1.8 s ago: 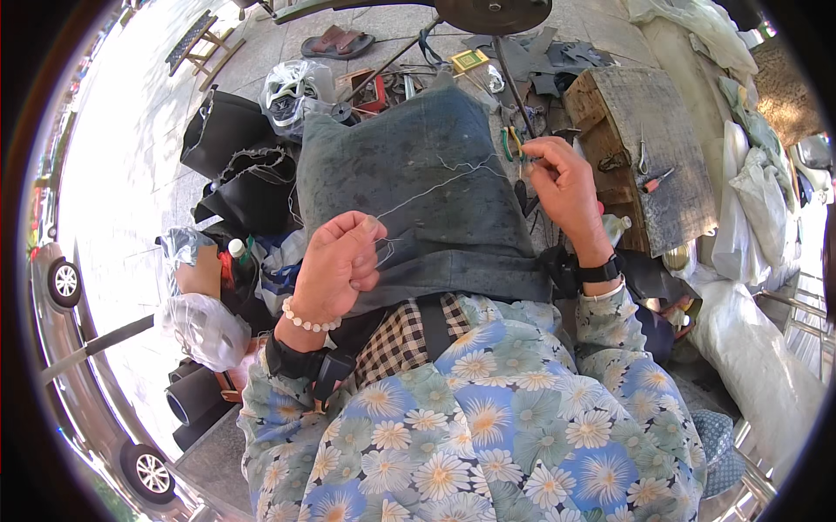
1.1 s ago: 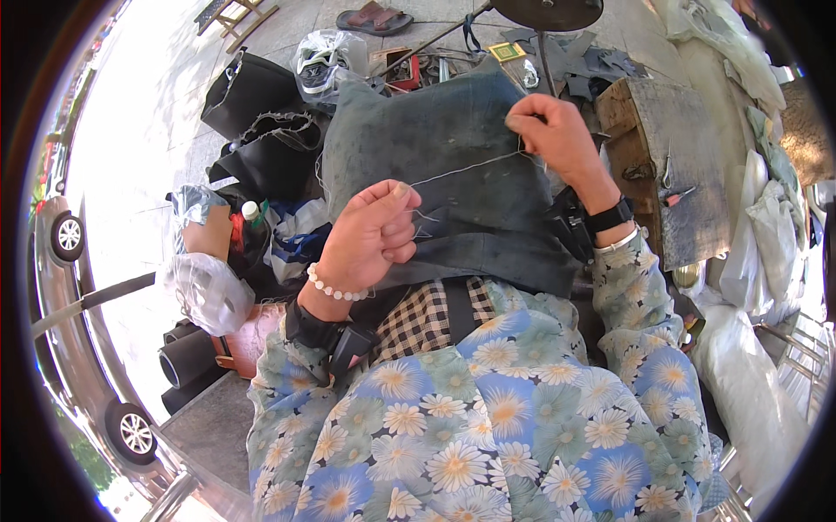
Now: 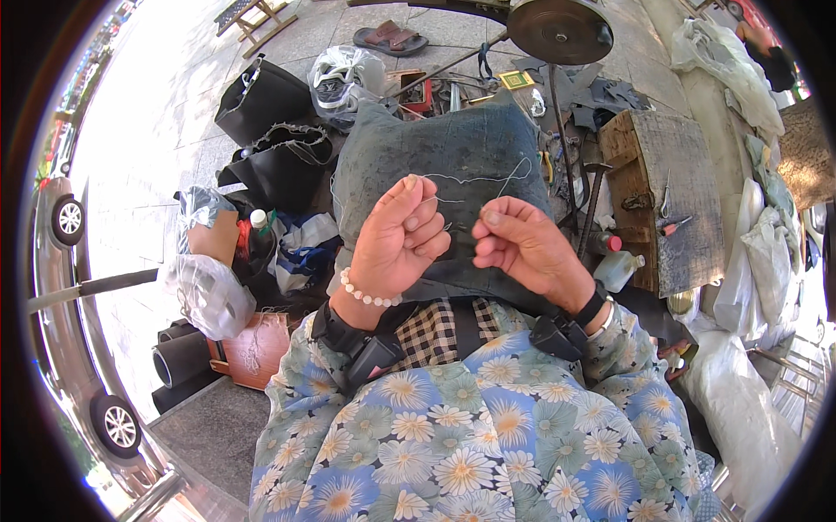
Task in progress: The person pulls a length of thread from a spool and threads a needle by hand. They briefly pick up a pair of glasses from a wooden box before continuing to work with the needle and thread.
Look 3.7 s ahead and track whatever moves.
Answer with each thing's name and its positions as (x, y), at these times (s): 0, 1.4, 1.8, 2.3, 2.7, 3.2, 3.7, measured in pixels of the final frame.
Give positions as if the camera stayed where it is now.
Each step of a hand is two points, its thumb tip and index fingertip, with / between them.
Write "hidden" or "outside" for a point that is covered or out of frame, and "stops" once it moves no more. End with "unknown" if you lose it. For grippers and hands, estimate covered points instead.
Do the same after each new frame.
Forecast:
white thread: (481, 179) (504, 182) (502, 181) (504, 181) (503, 183) (516, 249) (461, 251)
left hand: (413, 179)/(429, 191) (467, 217)/(469, 227) (457, 211)/(459, 218) (467, 218)/(466, 222) (470, 224)/(472, 228) (394, 216)/(411, 197) (313, 181)/(317, 175)
right hand: (494, 211)/(487, 213) (499, 206)/(491, 206) (499, 207)/(486, 201) (492, 210)/(482, 202) (509, 202)/(505, 205) (751, 232)/(739, 231) (762, 253)/(756, 260)

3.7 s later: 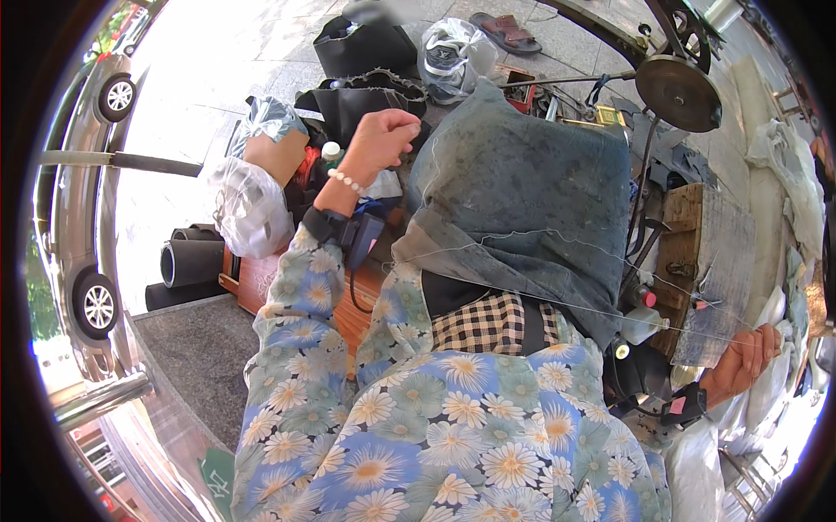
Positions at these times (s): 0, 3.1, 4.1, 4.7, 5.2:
white thread: (549, 248) (469, 224) (474, 230) (473, 228) (467, 238)
left hand: (415, 129)/(418, 125) (197, 164)/(194, 167) (227, 148)/(230, 150) (231, 145)/(233, 148) (250, 114)/(255, 118)

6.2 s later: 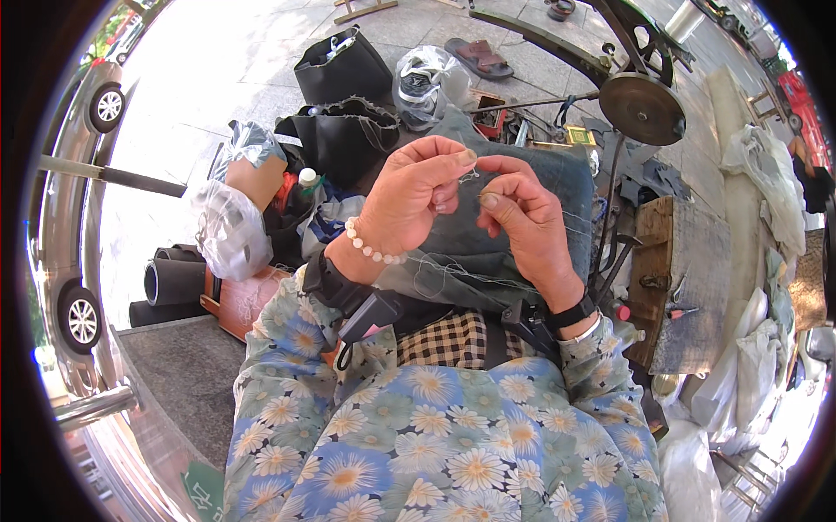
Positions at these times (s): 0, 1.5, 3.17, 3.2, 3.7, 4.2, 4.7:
sewing needle: hidden (480, 210) (497, 202) (497, 202) (496, 204) (493, 206) (500, 209)
left hand: (463, 152)/(464, 158) (476, 165)/(474, 170) (491, 182)/(489, 186) (490, 183)/(489, 186) (488, 180)/(484, 185) (482, 176)/(481, 182) (489, 212)/(500, 187)
right hand: (491, 195)/(487, 199) (491, 213)/(491, 220) (507, 209)/(516, 214) (507, 209)/(517, 214) stops

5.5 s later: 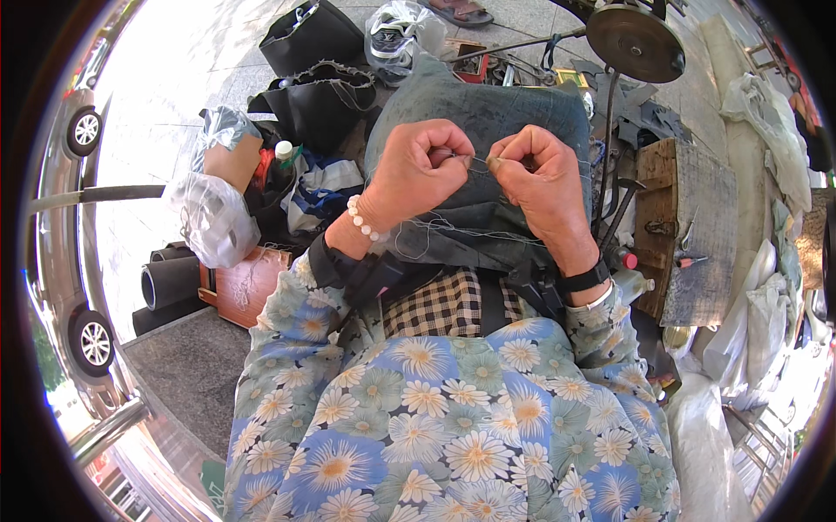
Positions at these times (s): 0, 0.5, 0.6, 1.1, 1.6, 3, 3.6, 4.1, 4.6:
white thread: (451, 230) (451, 228) (451, 228) (450, 228) (449, 227) (452, 230) (443, 221) (442, 206) (431, 209)
left hand: (461, 160)/(464, 161) (462, 165)/(471, 149) (467, 164)/(474, 149) (452, 151)/(463, 135) (446, 141)/(455, 126) (225, 140)/(224, 137) (193, 166)/(191, 165) (177, 166)/(182, 164) (153, 184)/(157, 185)
right hand: (499, 163)/(510, 167) (502, 155)/(516, 161) (501, 156)/(516, 162) (506, 158)/(519, 162) (509, 151)/(523, 157) (774, 297)/(771, 297) (762, 303)/(764, 297) (755, 307)/(754, 308) unknown

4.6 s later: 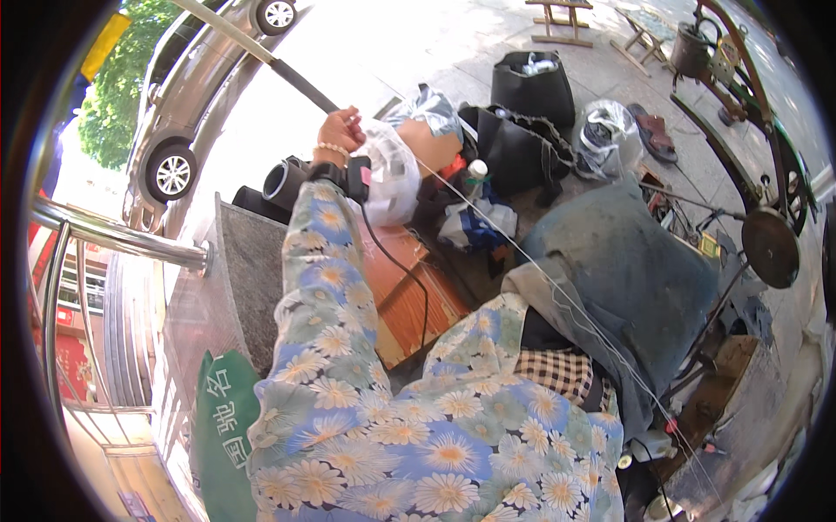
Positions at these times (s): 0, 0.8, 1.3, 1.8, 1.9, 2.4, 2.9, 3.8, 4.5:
white thread: (562, 294) (527, 334) (507, 376) (625, 396) (625, 382) (642, 394) (668, 401) (697, 368) (672, 345)
sewing needle: hidden hidden hidden hidden hidden hidden hidden (733, 335) (704, 349)
left hand: (353, 106)/(355, 109) (302, 125)/(306, 127) (269, 177)/(264, 174) (268, 126)/(273, 127) (293, 98)/(297, 96) (629, 222)/(634, 223) (646, 252)/(645, 246) (725, 330)/(718, 339) (675, 311)/(672, 313)

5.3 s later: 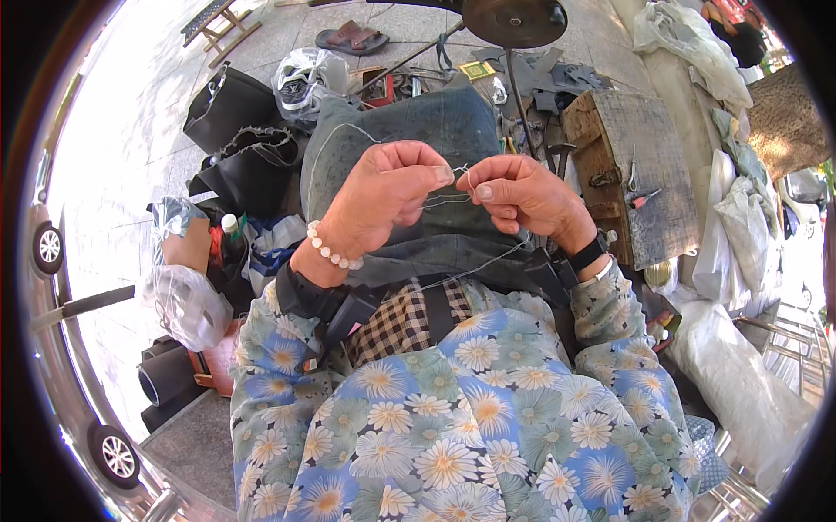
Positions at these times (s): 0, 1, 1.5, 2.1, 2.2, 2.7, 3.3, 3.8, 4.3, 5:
white thread: (451, 198) (481, 216) (471, 176) (458, 166) (458, 167) (459, 168) (457, 164) (463, 164) (461, 160) (479, 183)
sewing needle: (470, 185) (489, 205) (466, 182) (464, 189) (463, 191) (463, 185) (460, 193) (479, 198) (487, 196) (480, 195)
left hand: (444, 168)/(447, 176) (476, 177)/(490, 172) (453, 191)/(452, 192) (451, 190)/(450, 197) (451, 192)/(450, 199) (447, 194)/(446, 198) (452, 198)/(448, 201) (457, 190)/(458, 189) (479, 208)/(476, 207) (460, 196)/(462, 198)
right hand: (479, 188)/(464, 185) (508, 208)/(513, 206) (510, 181)/(508, 174) (476, 186)/(474, 185) (476, 186)/(475, 187) (485, 190)/(484, 169) (477, 194)/(482, 190) (485, 216)/(482, 218) (498, 183)/(487, 176) (490, 203)/(511, 204)

